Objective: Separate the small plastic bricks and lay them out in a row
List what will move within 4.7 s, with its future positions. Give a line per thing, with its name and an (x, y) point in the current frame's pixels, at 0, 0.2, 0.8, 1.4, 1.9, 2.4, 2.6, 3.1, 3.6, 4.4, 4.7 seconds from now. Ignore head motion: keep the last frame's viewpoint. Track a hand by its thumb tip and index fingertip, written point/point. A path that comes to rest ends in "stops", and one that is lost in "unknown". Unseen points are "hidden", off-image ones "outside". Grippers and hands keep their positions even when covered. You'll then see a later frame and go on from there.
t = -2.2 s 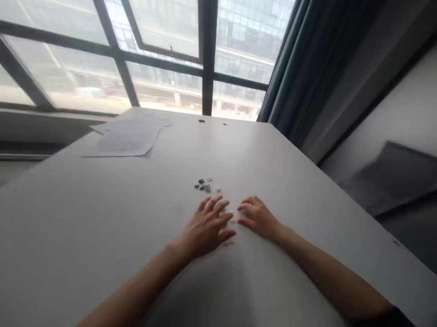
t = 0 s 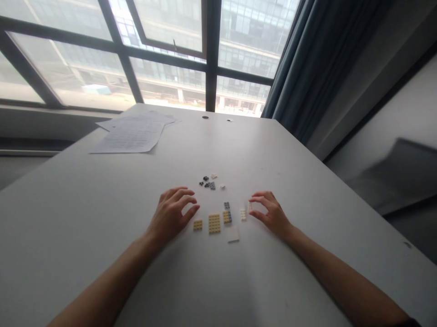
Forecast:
small tan plate: (198, 224) (198, 224) (198, 224) (198, 224) (198, 226) (180, 225) (178, 225) (177, 227) (173, 227) stops
large tan plate: (213, 223) (213, 223) (213, 223) (213, 223) (213, 223) (213, 223) (213, 223) (210, 224) (192, 227) stops
narrow tan plate: (218, 223) (218, 223) (218, 223) (218, 223) (218, 223) (218, 223) (218, 223) (215, 224) (197, 226) (219, 223) (212, 225)
left hand: (196, 206)/(195, 205) (197, 206)/(196, 206) (196, 207)/(196, 206) (195, 208)/(195, 206) (200, 228)/(201, 220) (182, 227)/(183, 222) (181, 227)/(182, 223) (180, 227)/(182, 224) (176, 229)/(178, 224) stops
right hand: (250, 212)/(250, 202) (250, 212)/(249, 202) (250, 213)/(249, 203) (250, 213)/(248, 205) (250, 212)/(248, 204) (229, 226)/(228, 209) (215, 240)/(214, 214) (211, 234)/(211, 218) (191, 237)/(194, 220) (218, 228)/(221, 216) (211, 232)/(212, 220)

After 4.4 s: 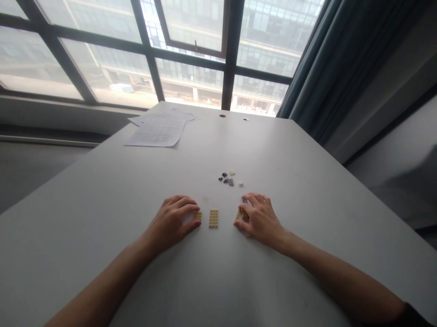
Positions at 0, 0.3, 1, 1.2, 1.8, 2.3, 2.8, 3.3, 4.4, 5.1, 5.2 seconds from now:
narrow tan plate: (238, 217) (231, 218) (219, 219) (219, 219) (218, 219) (219, 218) (219, 217) (219, 217) hidden (219, 217) (219, 217)
tan and gray brick: (245, 212) (245, 212) (245, 212) (245, 212) (245, 212) (245, 212) (244, 213) (229, 214) stops
left hand: (198, 220)/(200, 211) (198, 218)/(199, 214) (200, 219)/(200, 211) (205, 225)/(208, 216) (206, 227)/(210, 221) (208, 221)/(210, 216) (205, 222)/(208, 217) (205, 222)/(208, 217) (224, 238)/(232, 220) (209, 219)/(213, 211) (209, 219)/(212, 211)
right hand: (236, 222)/(239, 211) (231, 225)/(231, 213) (220, 225)/(217, 208) (219, 227)/(219, 211) (217, 227)/(217, 211) (261, 215)/(258, 207) (243, 219)/(244, 210) (228, 219)/(229, 208) (235, 219)/(232, 210) (248, 202)/(242, 204) (247, 202)/(240, 204)

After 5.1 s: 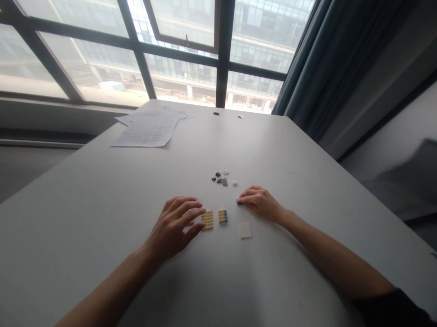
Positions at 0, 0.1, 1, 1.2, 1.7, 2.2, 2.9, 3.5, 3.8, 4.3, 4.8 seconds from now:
small square gray plate: (238, 202) (237, 202) (221, 205) stops
flat white tile: (245, 231) (245, 231) (245, 231) (245, 232) (225, 238) stops
white studded plate: (255, 211) (255, 211) (255, 211) (255, 211) (255, 211) (255, 211) (255, 211) (246, 213) (237, 214) stops
left hand: (201, 223)/(205, 213) (201, 222)/(204, 214) (199, 222)/(203, 216) (200, 222)/(203, 218) (212, 243)/(216, 235) (222, 262)/(227, 246) (215, 249)/(221, 240) (210, 237)/(216, 230) (208, 235)/(214, 229) (207, 196)/(207, 189) (226, 171)/(225, 173)
right hand: (243, 202)/(236, 204) (241, 202)/(235, 205) (243, 209)/(237, 207) (250, 234)/(245, 231) (229, 240)/(227, 238) (238, 248)/(231, 246) (263, 214)/(259, 203) (248, 218)/(245, 209) (238, 220)/(236, 210) (252, 215)/(250, 206) (255, 210)/(253, 201)

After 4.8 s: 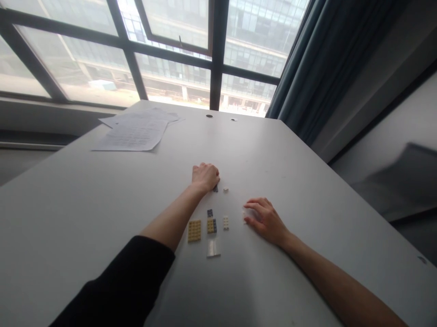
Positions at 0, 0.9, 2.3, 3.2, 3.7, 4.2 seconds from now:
left hand: (218, 176)/(217, 178) (219, 201)/(226, 200) (171, 223)/(177, 217) stops
right hand: (247, 218)/(244, 208) (245, 212)/(242, 205) (232, 221)/(227, 211) (242, 207)/(237, 204) (248, 212)/(244, 206) (245, 222)/(243, 213)

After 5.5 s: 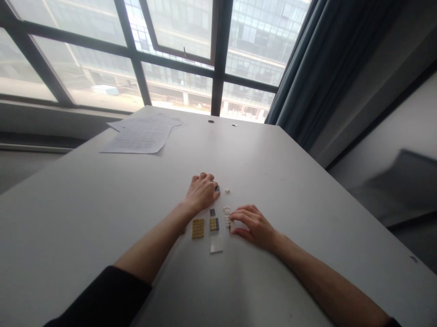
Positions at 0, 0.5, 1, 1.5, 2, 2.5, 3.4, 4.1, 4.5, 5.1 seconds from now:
white studded plate: (228, 222) (241, 219) (235, 224) stops
gray studded plate: (217, 189) (223, 209) (226, 222) stops
left hand: (220, 192)/(217, 189) (223, 214)/(224, 207) (228, 228)/(230, 215) (227, 245)/(232, 235) (228, 244)/(232, 232) (176, 205)/(178, 204) (172, 214)/(173, 213) (170, 214)/(172, 210) stops
right hand: (232, 232)/(230, 220) (242, 225)/(240, 215) (237, 230)/(235, 219) (236, 232)/(232, 230) (236, 233)/(231, 228) (248, 214)/(245, 207) (241, 225)/(237, 215) (236, 243)/(230, 234) (214, 293)/(210, 255) (231, 201)/(227, 189)

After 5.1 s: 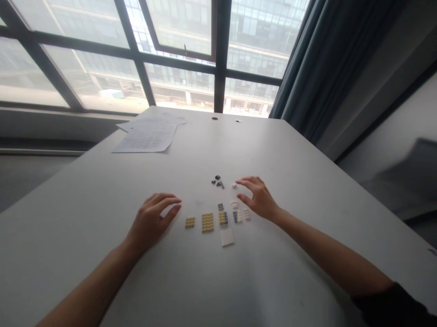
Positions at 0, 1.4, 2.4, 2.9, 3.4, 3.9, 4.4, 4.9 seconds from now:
narrow gray plate: (223, 186) (253, 206) (232, 216) stops
tiny white brick: (234, 186) (234, 186) (234, 186) (234, 186) (234, 186) (235, 185) (239, 191) (243, 222)
right hand: (239, 196)/(235, 184) (256, 210)/(251, 200) (234, 221)/(230, 212) (235, 223)/(229, 214) (237, 211)/(235, 201) (236, 183)/(232, 182) (240, 191)/(239, 191) (245, 225)/(244, 225)

